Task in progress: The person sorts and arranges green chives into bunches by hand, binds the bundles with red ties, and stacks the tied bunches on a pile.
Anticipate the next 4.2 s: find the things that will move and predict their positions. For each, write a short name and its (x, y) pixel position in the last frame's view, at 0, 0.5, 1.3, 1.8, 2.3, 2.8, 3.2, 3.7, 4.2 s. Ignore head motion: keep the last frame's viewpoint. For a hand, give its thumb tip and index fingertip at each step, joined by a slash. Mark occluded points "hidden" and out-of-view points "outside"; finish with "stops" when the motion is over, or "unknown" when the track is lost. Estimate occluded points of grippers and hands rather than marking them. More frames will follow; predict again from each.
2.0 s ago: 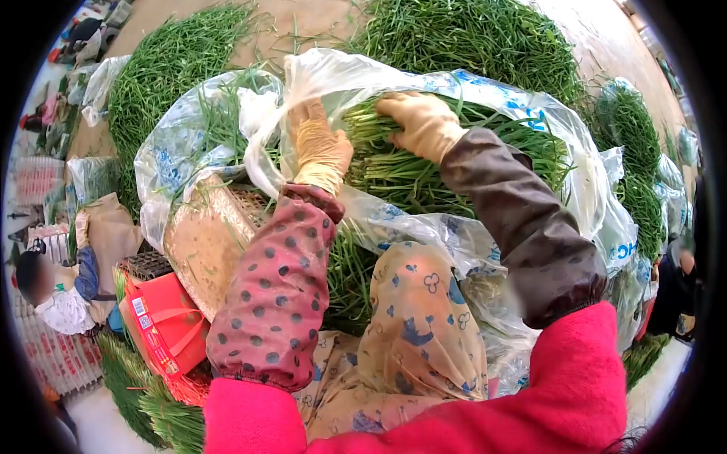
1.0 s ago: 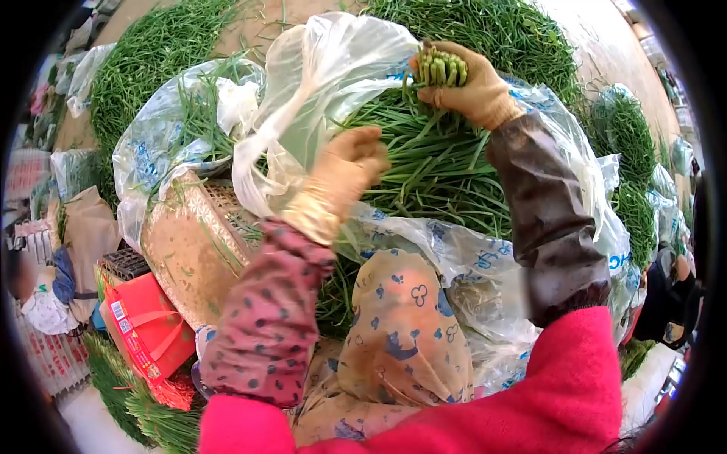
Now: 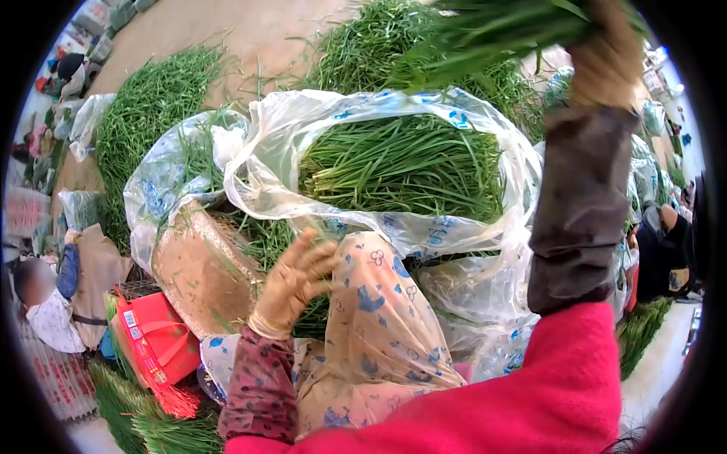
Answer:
bunch of green chives: (517, 28) (231, 343) (142, 312) (170, 318) (161, 356) (251, 397) (231, 394) (270, 400) (276, 419)
left hand: (299, 272)/(314, 231) (225, 386)/(271, 339) (211, 358)/(179, 333) (172, 320)/(177, 303) (226, 377)/(216, 363) (233, 380)/(255, 353) (242, 398)/(253, 392) (294, 442)/(278, 414) outside/(292, 441)
right hand: outside (252, 445)/(246, 439) (159, 374)/(145, 323) (185, 339)/(160, 318) (172, 356)/(152, 343) (263, 415)/(228, 418) (266, 413)/(253, 397) (268, 332)/(246, 332) (324, 243)/(311, 243)

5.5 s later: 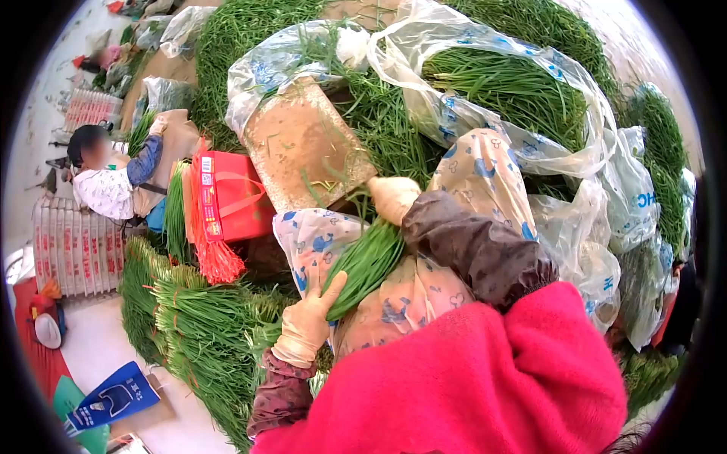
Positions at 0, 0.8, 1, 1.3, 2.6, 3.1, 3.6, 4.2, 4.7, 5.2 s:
bunch of green chives: (363, 263) (321, 246) (321, 243) (324, 247) (346, 261) (320, 258) (325, 257) (323, 255) (329, 260) (336, 238)
left hand: (319, 313)/(343, 274) (331, 305)/(330, 286) (330, 307)/(328, 287) (336, 313)/(335, 288) (346, 322)/(347, 297) (329, 328)/(330, 298) (330, 326)/(336, 299) (331, 322)/(340, 295) (340, 319)/(337, 300) (343, 301)/(325, 270)
right hand: (380, 200)/(379, 194) (350, 205)/(323, 159) (354, 191)/(339, 153) (361, 213)/(354, 164) (350, 210)/(345, 201) (390, 174)/(411, 172) (377, 184)/(379, 165) (363, 159)/(367, 149) (358, 194)/(367, 188) (368, 159)/(341, 177)

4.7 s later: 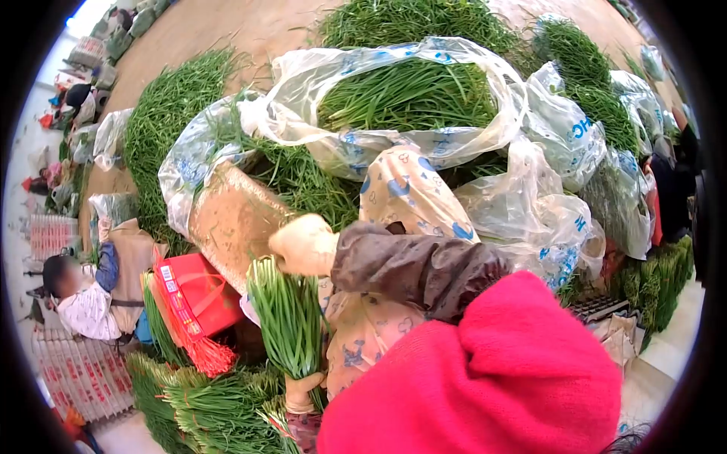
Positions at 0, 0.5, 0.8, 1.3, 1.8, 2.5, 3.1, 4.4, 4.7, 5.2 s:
bunch of green chives: (291, 327) (289, 306) (315, 303) (328, 297) (323, 307) (303, 312) (302, 311) (230, 271) (271, 348) (271, 344)
left hand: (320, 374)/(313, 358) (317, 357)/(290, 337) (318, 383)/(314, 347) (333, 336)/(324, 297) (338, 337)/(328, 303) (300, 336)/(305, 311) (309, 340)/(307, 310) (265, 347)/(227, 307) (237, 363)/(248, 297) (254, 331)/(257, 311)
right hand: (288, 264)/(295, 255) (289, 227)/(275, 251) (296, 222)/(269, 261) (288, 218)/(271, 256) (315, 270)/(306, 263) (317, 274)/(294, 245) (268, 134)/(268, 131) (154, 255)/(145, 256) (207, 366)/(188, 364) (170, 305)/(155, 280)

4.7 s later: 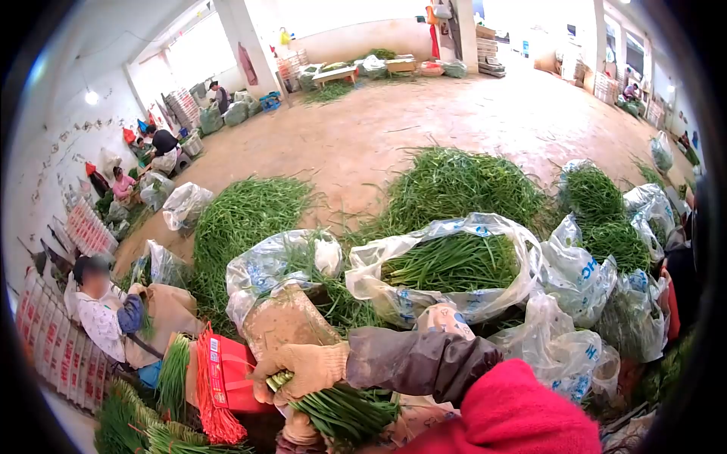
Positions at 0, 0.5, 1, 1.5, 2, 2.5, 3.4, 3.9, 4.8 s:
bunch of green chives: (335, 409) (337, 405) (238, 398) (314, 358) (347, 333) (381, 386) (349, 343) (350, 337) (310, 325)
red plastic tie: hidden hidden hidden hidden hidden hidden (238, 437) (289, 365) (280, 323)
left hand: (300, 414)/(319, 378) (328, 393)/(333, 382) (216, 384)/(202, 371) (303, 366)/(292, 355) (243, 444)/(239, 443) (221, 428)/(214, 427) outside (266, 325)/(266, 323) (314, 378)/(303, 372)
right hand: (284, 404)/(267, 398) (270, 356)/(259, 336) (318, 367)/(300, 326) (331, 383)/(309, 345) (340, 341)/(331, 317) (383, 384)/(364, 373) (354, 349)/(338, 327) (350, 346)/(345, 317) (294, 337)/(277, 326)

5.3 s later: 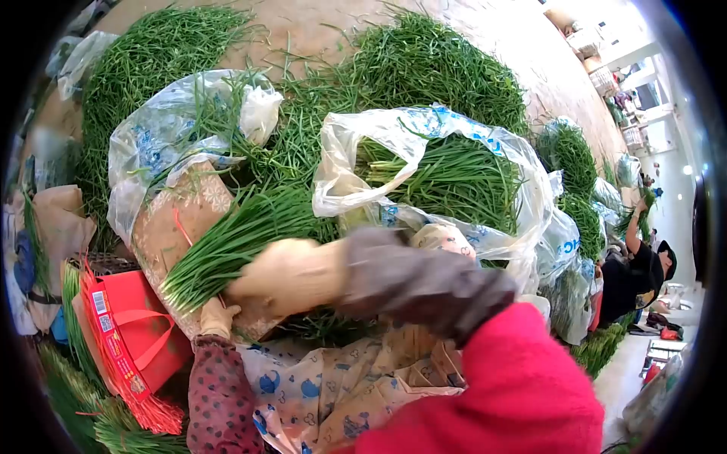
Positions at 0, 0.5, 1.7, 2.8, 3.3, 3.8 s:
bunch of green chives: hidden hidden hidden (430, 149) (479, 144) (494, 146)
left hand: (237, 310)/(218, 300) (321, 311)/(305, 304) (368, 187)/(363, 172) (424, 140)/(421, 128) (395, 154)/(394, 145) (384, 166)/(378, 161)
right hand: (275, 312)/(259, 297) (411, 186)/(403, 160) (367, 141)/(363, 132) (431, 152)/(432, 112) (473, 124)/(479, 111) (489, 123)/(494, 110)

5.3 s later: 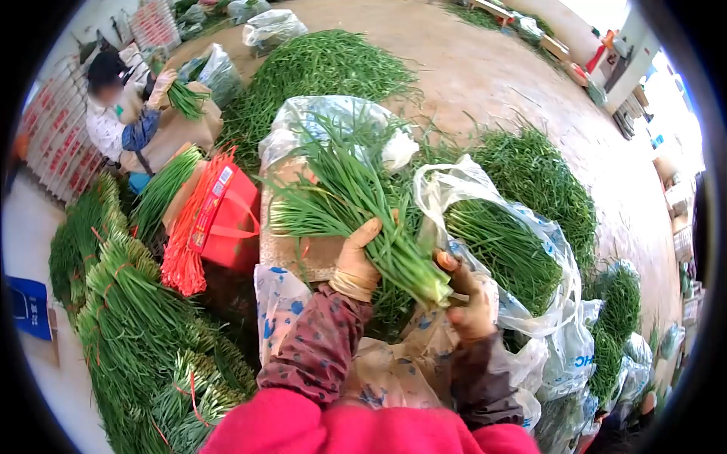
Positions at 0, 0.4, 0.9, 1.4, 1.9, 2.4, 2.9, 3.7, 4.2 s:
bunch of green chives: (381, 227) (386, 211) (346, 206) (379, 186) (402, 208) (419, 214) (358, 339) (347, 314) (344, 348)
left hand: (373, 221)/(391, 211) (395, 269)/(392, 234) (341, 205)/(347, 201) (339, 232)/(314, 188) (342, 289)/(332, 270) (360, 282)/(357, 271) (351, 284)/(385, 293) (327, 353)/(354, 340) (316, 388)/(331, 346)
right hand: (450, 311)/(443, 256) (385, 252)/(386, 200) (345, 239)/(359, 210) (358, 192)/(359, 186) (379, 207)/(376, 200) (391, 212)/(391, 197) (344, 347)/(337, 326) (439, 280)/(370, 260) (396, 251)/(375, 243)

